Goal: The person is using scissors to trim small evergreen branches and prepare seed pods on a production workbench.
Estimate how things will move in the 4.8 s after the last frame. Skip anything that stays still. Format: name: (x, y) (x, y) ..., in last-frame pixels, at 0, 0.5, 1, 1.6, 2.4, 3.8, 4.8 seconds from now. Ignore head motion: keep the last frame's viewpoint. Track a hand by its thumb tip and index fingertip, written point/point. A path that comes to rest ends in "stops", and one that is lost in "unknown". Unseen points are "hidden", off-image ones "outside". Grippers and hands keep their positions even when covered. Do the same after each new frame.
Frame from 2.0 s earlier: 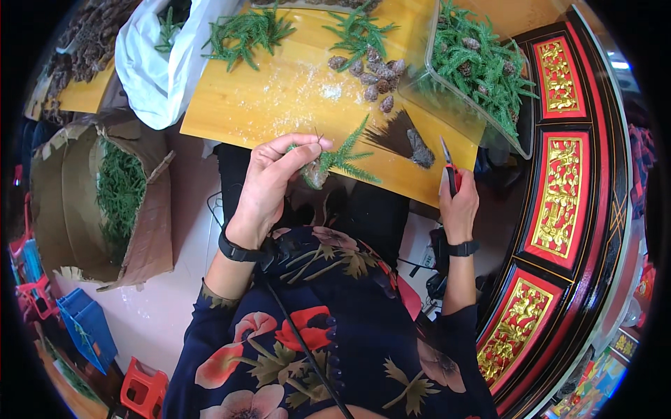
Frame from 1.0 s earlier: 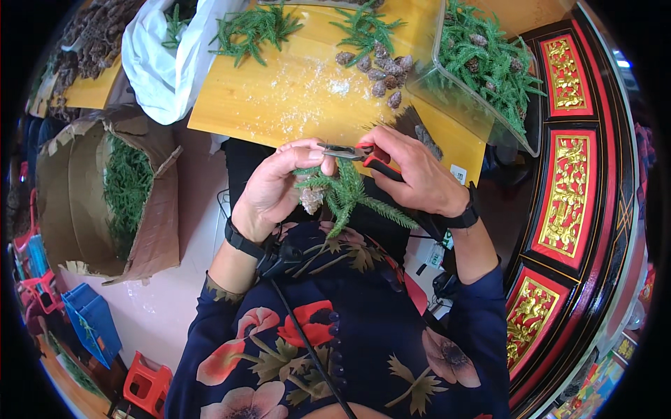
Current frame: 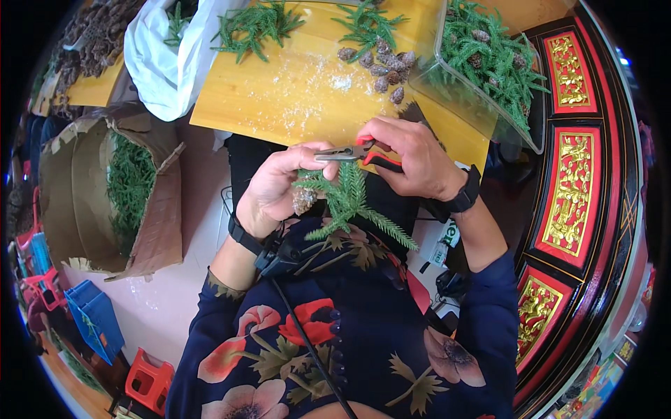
red-handled pliers: (359, 153) (360, 137) (359, 145) (356, 143) (357, 119) (361, 146) (364, 150)
evergreen sprig with attached cone: (338, 196) (329, 153) (327, 142) (328, 142) (323, 140) (333, 153) (335, 161)
left hand: (316, 155)/(329, 156) (327, 141)/(332, 138) (320, 132)/(323, 127) (319, 134)/(321, 130) (313, 128)/(320, 122) (316, 141)/(325, 131) (319, 144)/(335, 131)
right hand: (372, 161)/(368, 142) (379, 157)/(385, 145) (371, 167)/(378, 154) (366, 163)/(378, 155) (396, 121)/(398, 109) (394, 175)/(383, 156) (397, 182)/(388, 157)

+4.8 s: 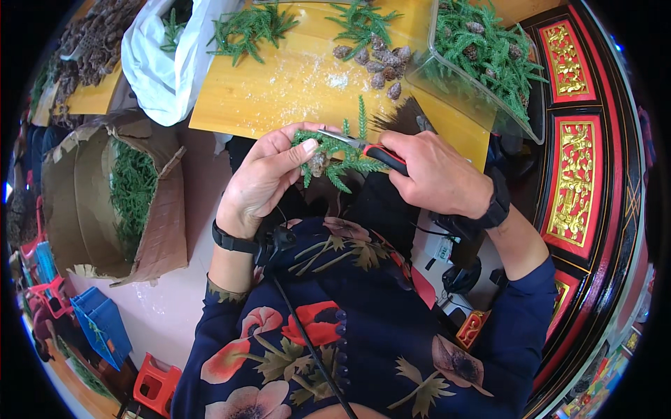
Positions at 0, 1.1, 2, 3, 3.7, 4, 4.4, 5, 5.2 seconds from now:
red-handled pliers: (363, 147) (373, 154) (366, 152) (515, 129) (468, 139) stops
small frosted pine cone: (377, 81) (377, 81) (377, 81) (377, 81) (377, 81) (375, 80) (371, 79) (328, 119) (331, 125)
left hand: (316, 141)/(332, 128) (320, 144)/(341, 127) (319, 146)/(336, 131) (308, 138)/(321, 125) (345, 114)/(349, 96) (374, 86)/(383, 81) (366, 87)/(373, 76) (327, 120)/(325, 107) (328, 124)/(334, 110)
right hand: (397, 177)/(387, 152) (401, 179)/(395, 156) (394, 174)/(387, 158) (505, 126)/(511, 116) (431, 149)/(443, 134) (402, 136)/(404, 133) (405, 137)/(406, 139) (401, 122)/(403, 121) (403, 116)/(405, 114)

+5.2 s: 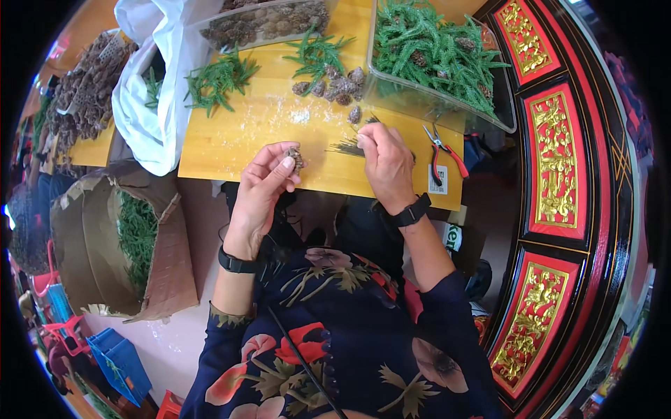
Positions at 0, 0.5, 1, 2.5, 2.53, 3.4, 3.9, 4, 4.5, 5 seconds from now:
small frosted pine cone: (295, 160) (294, 169) (302, 169) (303, 172) (303, 172) (307, 192) (301, 198) (300, 194) (305, 196) hidden
thin brown wire: hidden (316, 163) (324, 173) (316, 178) (317, 179) (296, 178) (308, 186) (314, 179) (301, 173) (314, 179)
left hand: (290, 160)/(296, 146) (293, 172)/(302, 149) (296, 173)/(303, 146) (284, 168)/(298, 156) (285, 168)/(298, 156) (289, 178)/(306, 173) (291, 184)/(297, 180) (292, 184)/(292, 175) (307, 189)/(297, 164) (308, 182)/(316, 188)
right hand: (363, 138)/(365, 135) (331, 167)/(331, 164) (340, 178)/(341, 174) (328, 184)/(331, 182) (329, 184)/(333, 182) (337, 177)/(336, 174) (333, 179)/(331, 167) (329, 178)/(327, 162) (309, 174)/(306, 174) (317, 168)/(313, 172)

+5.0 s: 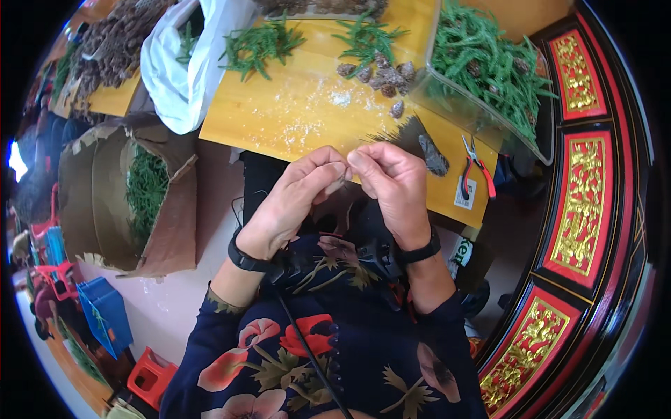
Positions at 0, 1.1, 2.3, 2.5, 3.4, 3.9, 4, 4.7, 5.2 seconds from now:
small frosted pine cone: hidden (319, 176) (343, 178) (353, 166) (384, 174) (395, 192) (394, 191) (376, 144) (337, 153)
thin brown wire: (348, 168) (334, 168) (346, 173) (358, 162) (401, 168) (416, 181) (416, 179) (396, 123) hidden
green evergreen sprig: (368, 41) (368, 41) (368, 41) (368, 41) (368, 41) (359, 30) (359, 22) (314, 77) (317, 118)
left hand: (341, 169)/(347, 177) (321, 167)/(327, 181) (337, 170)/(339, 184) (358, 167)/(345, 162) (367, 94)/(350, 86) (348, 30)/(336, 30) (343, 21)/(335, 22) (299, 74)/(313, 76) (305, 127)/(324, 133)
right hand: (354, 157)/(348, 160) (344, 170)/(335, 162) (357, 175)/(353, 168) (367, 167)/(367, 160) (403, 172)/(398, 169) (413, 190)/(408, 188) (412, 189)/(408, 187) (400, 130)/(400, 130) (353, 135)/(349, 133)

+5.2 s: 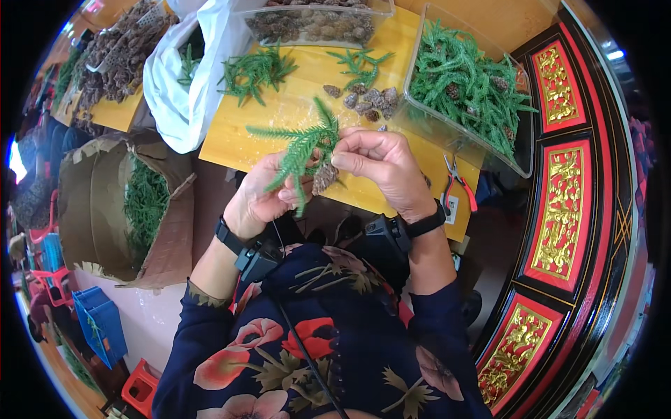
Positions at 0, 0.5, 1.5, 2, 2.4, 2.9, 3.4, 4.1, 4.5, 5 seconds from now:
small frosted pine cone: (324, 177) (334, 158) (358, 182) (349, 177) (337, 177) hidden hidden (341, 183) (340, 185) (341, 189)
green evergreen sprig: (307, 144) (324, 134) (307, 154) (325, 143) (331, 150) (335, 153) (342, 159) (338, 159) stops
left hand: (296, 152)/(313, 157) (293, 159)/(294, 145) (280, 146)/(294, 135) (309, 159)/(313, 142) (311, 161)/(314, 147) (321, 172)/(321, 161) (329, 180)/(330, 169) (324, 175)/(328, 170) (324, 180)/(329, 177) (329, 181)/(328, 183)
right hand: (338, 160)/(335, 158) (350, 149)/(339, 148) (379, 178)/(370, 176) (365, 168)/(366, 167) (341, 172)/(346, 167) (345, 176)/(351, 171) (349, 178)/(353, 170) (339, 190)/(346, 175) stops

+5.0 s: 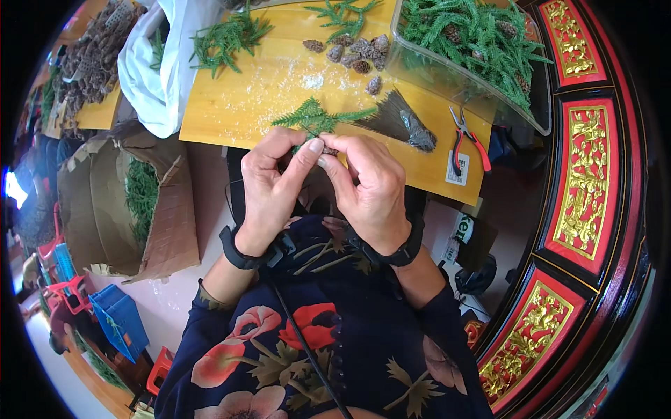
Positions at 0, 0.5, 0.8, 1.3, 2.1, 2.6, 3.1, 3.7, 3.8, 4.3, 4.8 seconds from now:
small frosted pine cone: (328, 153) (321, 163) (324, 168) (334, 145) (341, 157) (328, 161) (327, 183) (316, 188) (322, 180) (303, 191) (300, 189)
thin brown wire: hidden hidden hidden (321, 132) (320, 131) (313, 136) (324, 151) hidden hidden hidden (326, 161)
green evergreen sprig: (316, 119) (311, 122) (316, 131) (325, 122) (333, 128) (330, 127) (339, 168) (334, 178) (334, 169) (330, 190) (326, 188)
left hand: (313, 145)/(313, 147) (306, 146)/(303, 144) (312, 155)/(312, 151) (312, 146)/(318, 139) (320, 149)/(324, 142) (316, 150)/(316, 149) (320, 161)/(325, 157) (321, 170)/(326, 167) (322, 165)/(325, 163) (316, 163)/(325, 168) (313, 162)/(321, 167)
right hand: (324, 156)/(328, 137) (327, 140)/(331, 109) (323, 142)/(326, 117) (330, 158)/(340, 136) (337, 160)/(343, 142) (332, 163)/(342, 143) (339, 150)/(331, 136) (335, 162)/(324, 156) (337, 159)/(324, 151) (342, 158)/(319, 149) (339, 145)/(326, 133)

